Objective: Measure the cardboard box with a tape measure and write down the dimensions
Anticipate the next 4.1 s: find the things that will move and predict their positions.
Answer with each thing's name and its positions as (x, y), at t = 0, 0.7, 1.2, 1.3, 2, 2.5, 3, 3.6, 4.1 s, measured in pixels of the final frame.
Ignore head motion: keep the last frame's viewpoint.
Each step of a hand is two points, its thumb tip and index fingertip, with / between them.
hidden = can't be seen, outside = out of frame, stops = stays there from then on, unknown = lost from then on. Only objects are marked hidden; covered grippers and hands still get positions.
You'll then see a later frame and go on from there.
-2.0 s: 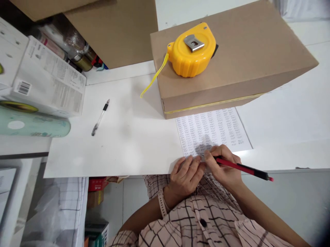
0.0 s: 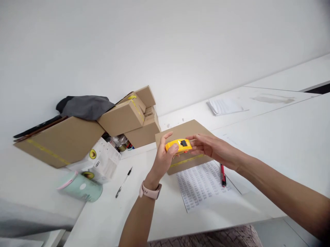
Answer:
yellow tape measure: (178, 145) (140, 148) (147, 146) (148, 147) (205, 187) (214, 184) (187, 194) (154, 161) (205, 184)
cardboard box with yellow tape: (186, 145) (186, 145) (186, 145) (186, 145) (186, 145) (186, 145) (186, 145) (182, 142) (179, 134)
left hand: (177, 143)/(173, 133) (138, 142)/(138, 145) (145, 141)/(147, 143) (145, 142)/(147, 143) (195, 185)/(200, 172) (204, 175)/(209, 171) (188, 197)/(182, 173) (155, 161)/(153, 150) (213, 190)/(203, 174)
right hand: (194, 134)/(187, 140) (203, 123)/(210, 123) (196, 127)/(199, 130) (195, 127)/(200, 132) (170, 122)/(178, 125) (172, 126)/(181, 126) (190, 102)/(188, 112) (191, 118)/(194, 122) (183, 111)/(187, 118)

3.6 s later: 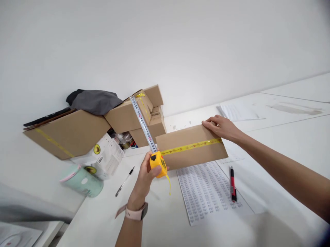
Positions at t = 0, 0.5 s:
yellow tape measure: (158, 164) (213, 196)
cardboard box with yellow tape: (191, 147) (187, 138)
left hand: (162, 165)/(158, 152) (225, 207)/(211, 185)
right hand: (203, 122)/(204, 126) (194, 113)/(197, 122)

